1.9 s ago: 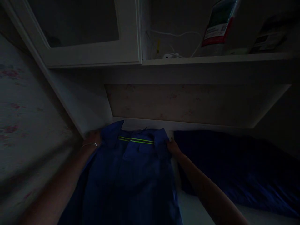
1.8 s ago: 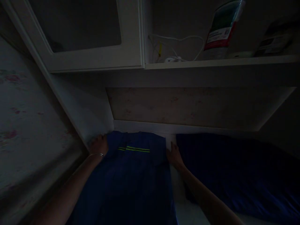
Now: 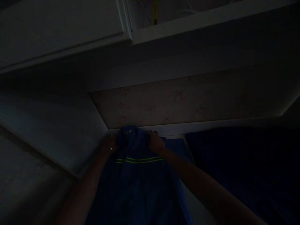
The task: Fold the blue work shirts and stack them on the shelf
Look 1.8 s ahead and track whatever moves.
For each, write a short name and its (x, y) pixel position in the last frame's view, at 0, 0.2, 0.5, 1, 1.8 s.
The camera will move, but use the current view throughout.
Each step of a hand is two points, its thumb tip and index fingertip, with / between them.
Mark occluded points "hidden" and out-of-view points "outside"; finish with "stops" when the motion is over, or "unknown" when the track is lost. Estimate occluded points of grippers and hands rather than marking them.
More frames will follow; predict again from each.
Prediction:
blue work shirt with thin double stripe: (137, 184) (139, 191) (137, 202) (143, 197) (141, 191)
navy work shirt with wide reflective stripe: (248, 172) (248, 172) (248, 172) (248, 172) outside
right hand: (150, 142)/(149, 133) (147, 160)/(144, 150) (152, 174)/(149, 162) (183, 158)/(182, 150) (197, 146)/(199, 138)

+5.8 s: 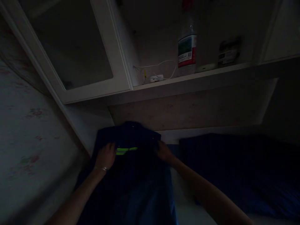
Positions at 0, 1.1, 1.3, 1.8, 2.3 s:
navy work shirt with wide reflective stripe: (129, 169) (127, 191) (131, 190) (134, 174) (134, 166)
left hand: (116, 150)/(114, 143) (140, 217)/(143, 214) (143, 187)/(144, 184) (159, 147)/(156, 143) (158, 149)/(156, 144)
right hand: (155, 148)/(156, 140) (146, 175)/(145, 167) (173, 153)/(171, 153) (206, 174)/(201, 171) (204, 172)/(202, 173)

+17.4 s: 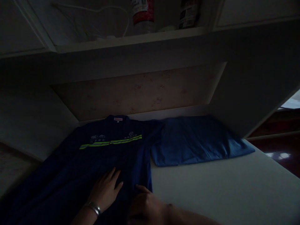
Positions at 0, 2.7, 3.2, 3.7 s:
navy work shirt with chest logos and stripe: (101, 175) (118, 152) stops
lighter blue work shirt with green stripe: (197, 141) hidden (196, 166) (202, 176)
left hand: (122, 180)/(121, 171) (206, 206)/(208, 202) (204, 209)/(212, 214) unknown

